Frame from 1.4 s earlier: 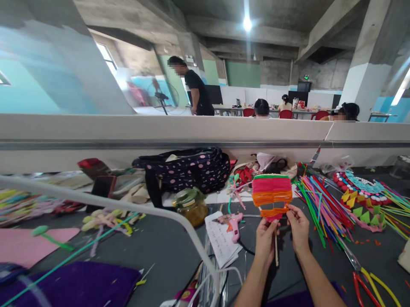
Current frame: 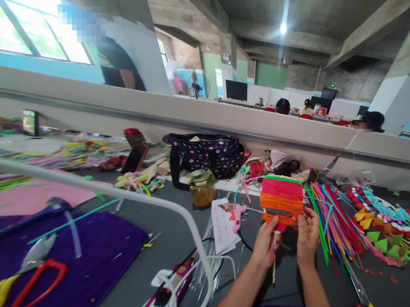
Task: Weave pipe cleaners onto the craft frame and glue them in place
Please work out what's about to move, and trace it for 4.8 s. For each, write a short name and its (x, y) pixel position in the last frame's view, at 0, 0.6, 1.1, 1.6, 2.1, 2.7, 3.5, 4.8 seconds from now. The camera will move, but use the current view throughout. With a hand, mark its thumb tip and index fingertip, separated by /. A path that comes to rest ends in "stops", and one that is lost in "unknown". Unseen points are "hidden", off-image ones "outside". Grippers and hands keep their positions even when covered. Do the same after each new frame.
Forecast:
striped pipe cleaner fan with stick handle: (282, 201) (287, 200) (288, 201) (289, 201) (291, 200) (296, 201) (295, 200) (289, 199)
right hand: (300, 216)/(303, 211) (299, 220)/(297, 218) (291, 220)/(290, 221) (289, 220)/(289, 219) (288, 220)/(287, 218) stops

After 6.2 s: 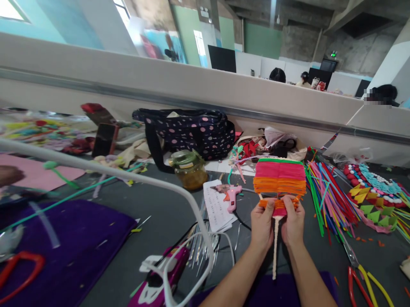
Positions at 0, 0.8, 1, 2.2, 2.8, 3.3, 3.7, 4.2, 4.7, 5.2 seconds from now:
striped pipe cleaner fan with stick handle: (279, 184) (280, 184) (277, 183) (281, 186) (283, 188) (282, 187) (252, 177) (259, 178) (265, 178) (271, 181)
short orange pipe cleaner: hidden hidden hidden hidden hidden hidden (278, 196) (280, 196) (289, 187) (280, 196)
left hand: (273, 202)/(274, 201) (279, 203)/(277, 202) (276, 200)/(274, 201) (280, 203)/(278, 203) (282, 204)/(280, 205) (280, 202)/(277, 203) (256, 190)/(252, 187) (260, 193)/(259, 192) (266, 195)/(264, 194) (272, 198)/(270, 196)
right hand: (286, 199)/(285, 200) (287, 198)/(283, 202) (292, 197)/(287, 199) (290, 195)/(288, 197) (291, 194)/(289, 195) (298, 193)/(293, 192) (291, 195)/(288, 192) (281, 200)/(277, 198) (300, 197)/(295, 189) (295, 198)/(291, 197)

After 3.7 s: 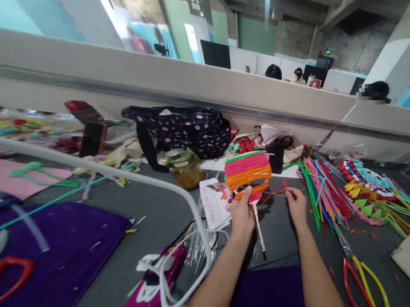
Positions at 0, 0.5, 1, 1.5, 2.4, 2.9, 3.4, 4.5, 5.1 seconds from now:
striped pipe cleaner fan with stick handle: (249, 175) (256, 175) (262, 175) (268, 178) (272, 183) (273, 183) (275, 184) (268, 183) (267, 182)
short orange pipe cleaner: (275, 193) (277, 192) (286, 183) (277, 192) (275, 193) (274, 194) (272, 195) (277, 193) (274, 194)
left hand: (253, 188)/(249, 184) (258, 190)/(256, 189) (263, 192)/(262, 191) (270, 195)/(267, 193) (272, 196)/(266, 193) (275, 198)/(271, 193) (277, 200)/(275, 195) (269, 194)/(266, 191) (267, 195)/(265, 191)
right hand: (288, 192)/(285, 189) (278, 196)/(274, 195) (296, 193)/(292, 185) (291, 194)/(288, 194) (286, 194)/(282, 197) (283, 196)/(280, 194) (280, 197)/(276, 195) (289, 195)/(284, 192) (284, 197)/(280, 193)

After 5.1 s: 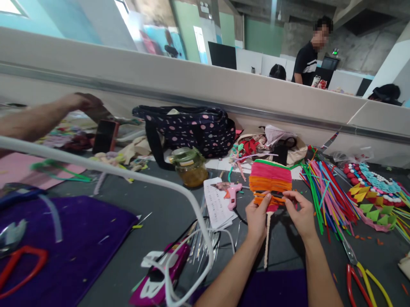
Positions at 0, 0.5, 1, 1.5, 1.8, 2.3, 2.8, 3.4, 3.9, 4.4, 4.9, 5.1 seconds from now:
striped pipe cleaner fan with stick handle: (270, 183) (273, 186) (283, 189) (281, 189) (282, 188) (283, 189) (281, 190) (283, 190) stops
left hand: (270, 196)/(268, 192) (273, 199)/(272, 196) (281, 208)/(281, 209) (278, 200)/(279, 198) (279, 201)/(278, 199) (285, 205)/(281, 201) (281, 202)/(280, 199) (284, 204)/(283, 201) (282, 203)/(280, 198) (284, 204)/(284, 201) (285, 205)/(285, 208) (284, 205)/(283, 206)
right hand: (287, 199)/(283, 195) (279, 203)/(274, 201) (274, 206)/(267, 199) (289, 198)/(283, 197) (292, 196)/(287, 197) (292, 196)/(287, 194) (285, 199)/(280, 199) (284, 199)/(279, 198) (286, 198)/(282, 198) (286, 197)/(287, 190) (283, 199)/(283, 194) (286, 198)/(284, 193)

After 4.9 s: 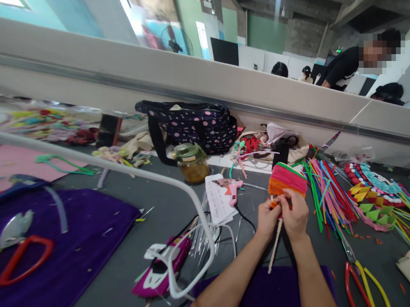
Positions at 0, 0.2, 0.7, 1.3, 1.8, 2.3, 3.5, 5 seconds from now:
striped pipe cleaner fan with stick handle: (286, 186) (286, 186) (275, 183) (272, 183) (273, 183) (277, 183) (273, 181) (267, 182)
left hand: (285, 203)/(285, 205) (284, 202)/(284, 203) (274, 195)/(273, 193) (269, 193)/(268, 193) (271, 193)/(270, 191) (273, 194)/(271, 191) (273, 195)/(270, 192) (277, 197)/(275, 193)

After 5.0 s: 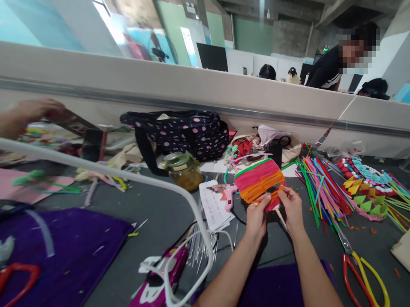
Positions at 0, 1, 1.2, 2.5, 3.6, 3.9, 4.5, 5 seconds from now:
striped pipe cleaner fan with stick handle: (261, 184) (268, 184) (268, 184) (268, 182) (264, 181) (268, 181) (275, 179) (275, 179)
right hand: (281, 192)/(280, 188) (283, 192)/(281, 193) (284, 192)/(283, 193) (283, 192)/(282, 196) (287, 189)/(279, 191) (275, 195)/(274, 195) (280, 192)/(279, 194) (280, 193)/(278, 194)

